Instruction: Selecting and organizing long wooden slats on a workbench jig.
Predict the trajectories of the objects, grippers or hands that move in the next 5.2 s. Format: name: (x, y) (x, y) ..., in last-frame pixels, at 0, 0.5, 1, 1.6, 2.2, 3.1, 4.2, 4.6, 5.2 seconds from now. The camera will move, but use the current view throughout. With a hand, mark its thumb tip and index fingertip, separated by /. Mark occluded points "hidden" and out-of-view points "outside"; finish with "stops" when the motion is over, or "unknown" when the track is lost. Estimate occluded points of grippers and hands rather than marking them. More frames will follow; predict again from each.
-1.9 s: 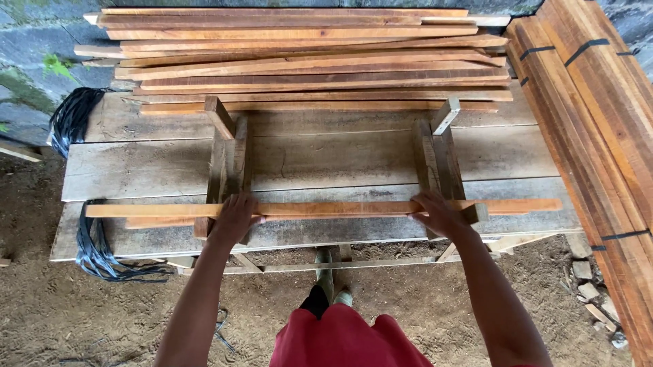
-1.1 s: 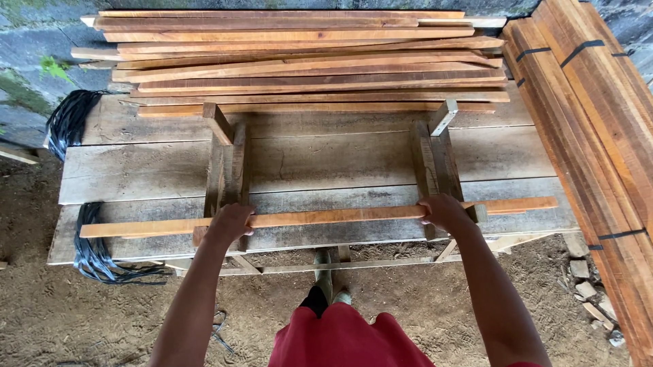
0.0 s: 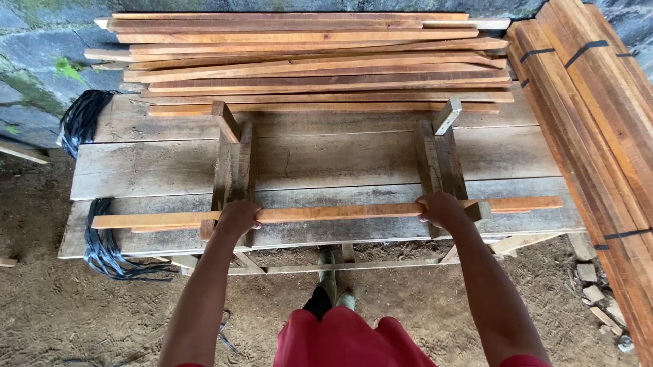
curved orange slat with pointed end: (320, 65) (320, 65) (320, 65) (320, 65) (320, 65) (320, 65) (313, 67) (324, 89) (333, 140)
left hand: (259, 227)/(258, 214) (260, 228)/(258, 216) (322, 225)/(312, 213) (322, 211)/(315, 213) (302, 162)/(295, 162) (281, 104)/(276, 78) (264, 82)/(259, 57) (266, 98)/(265, 87) (279, 150)/(269, 134)
right hand: (419, 219)/(417, 204) (421, 223)/(421, 211) (366, 220)/(368, 214) (355, 208)/(363, 207) (358, 160)/(359, 153) (360, 98)/(362, 70) (380, 71)/(382, 56) (395, 83)/(390, 58) (396, 146)/(401, 134)

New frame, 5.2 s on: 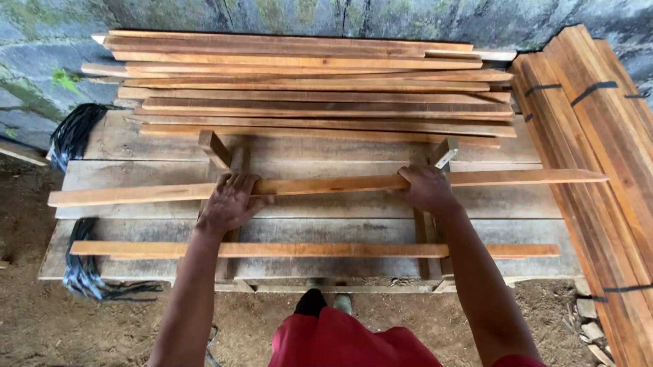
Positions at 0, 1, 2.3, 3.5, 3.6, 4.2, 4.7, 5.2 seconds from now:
curved orange slat with pointed end: (329, 186) (321, 250) (327, 247) (318, 252) (318, 252) (320, 249) (313, 254) (313, 254)
left hand: (269, 199)/(259, 180) (275, 260)/(269, 245) (269, 256)/(269, 242) (307, 253)/(298, 251) (320, 254)/(307, 253) (318, 249)/(299, 253) (306, 221)/(296, 234) (270, 171)/(269, 165)
right hand: (397, 193)/(403, 180) (395, 258)/(396, 244) (389, 260)/(393, 248) (364, 255)/(382, 259) (347, 255)/(364, 260) (343, 250)/(363, 256) (352, 221)/(363, 226) (359, 157)/(363, 149)

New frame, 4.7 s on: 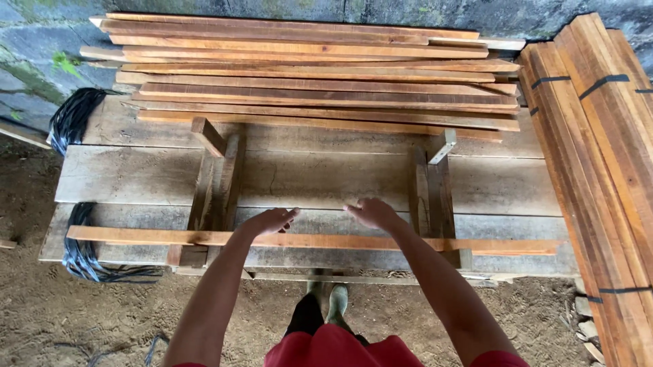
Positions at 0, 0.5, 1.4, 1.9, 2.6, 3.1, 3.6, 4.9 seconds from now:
straight orange-brown wooden slat: (319, 122) (319, 122) (311, 116) (310, 125) (302, 128) (314, 166) (311, 207) (309, 234)
left hand: (299, 212)/(290, 224) (265, 160)/(265, 154) (257, 124)/(260, 107) (260, 133)/(258, 122) (239, 125)/(236, 121) (263, 175)/(243, 150) (266, 205)/(258, 199) (275, 236)/(261, 241)
right hand: (346, 213)/(358, 218) (357, 147)/(361, 139) (358, 127)/(357, 112) (362, 125)/(363, 116) (380, 138)/(382, 132) (375, 175)/(382, 159) (362, 208)/(368, 204) (350, 239)/(366, 244)

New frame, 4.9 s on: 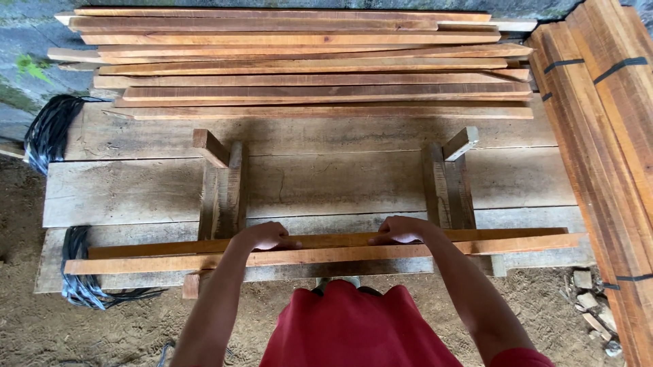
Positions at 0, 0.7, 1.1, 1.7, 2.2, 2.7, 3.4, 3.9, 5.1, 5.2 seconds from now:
straight orange-brown wooden slat: (329, 241) (328, 234) (330, 240) (330, 233) (330, 235) (329, 232) (332, 228) (331, 231) (330, 248) (330, 248)
left hand: (293, 245)/(278, 251) (283, 241)/(269, 248) (274, 248)/(258, 253) (262, 234)/(267, 226) (235, 238)/(243, 220) (230, 238)/(232, 224) (281, 230)/(278, 215) (288, 232)/(281, 230) (271, 122)/(266, 97) (270, 115)/(265, 91)
right hand: (372, 242)/(388, 246) (381, 238)/(391, 236) (387, 243)/(400, 243) (396, 232)/(396, 226) (435, 234)/(426, 221) (430, 234)/(422, 224) (402, 227)/(396, 221) (396, 229)/(387, 223) (374, 105)/(374, 78) (372, 100)/(372, 75)

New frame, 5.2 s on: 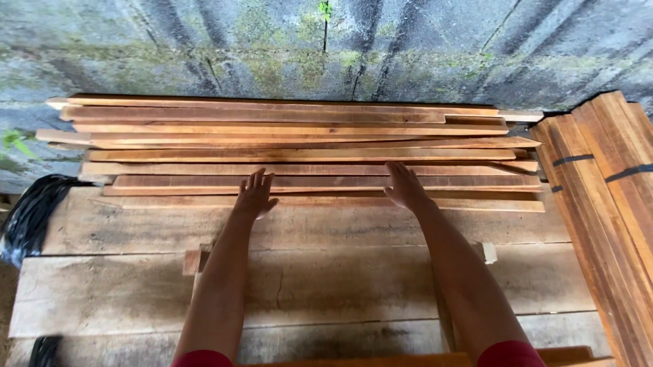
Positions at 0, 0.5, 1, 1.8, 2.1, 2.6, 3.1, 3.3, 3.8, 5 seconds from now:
yellowish wooden slat: (302, 155) (298, 162) (301, 164) (322, 212) (336, 235) (339, 321) outside outside outside outside
left hand: (275, 202)/(271, 177) (272, 179)/(266, 158) (271, 175)/(266, 162) (270, 212)/(264, 190) (276, 231)/(271, 211) (273, 311)/(266, 284) outside/(269, 347) outside/(274, 352) outside/(276, 359) outside
right hand: (386, 190)/(386, 163) (375, 174)/(374, 155) (372, 175)/(379, 164) (406, 206)/(408, 198) (431, 228)/(435, 222) (438, 313)/(450, 289) (434, 359)/(441, 336) outside/(429, 354) outside/(431, 364) outside

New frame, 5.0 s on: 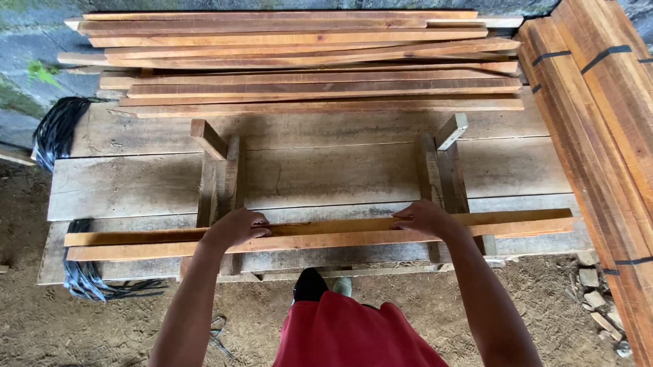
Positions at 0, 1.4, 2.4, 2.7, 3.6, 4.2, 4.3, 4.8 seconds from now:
left hand: (265, 232)/(265, 226) (248, 229)/(248, 226) (256, 230)/(255, 223) (256, 226)/(255, 225) (254, 246)/(255, 220) (274, 240)/(266, 218) (276, 224)/(274, 221) (307, 222)/(299, 224)
right hand: (398, 228)/(394, 221) (411, 223)/(407, 218) (404, 222)/(405, 217) (406, 220)/(406, 218) (412, 242)/(412, 215) (398, 231)/(404, 216) (395, 223)/(399, 218) (356, 226)/(368, 228)

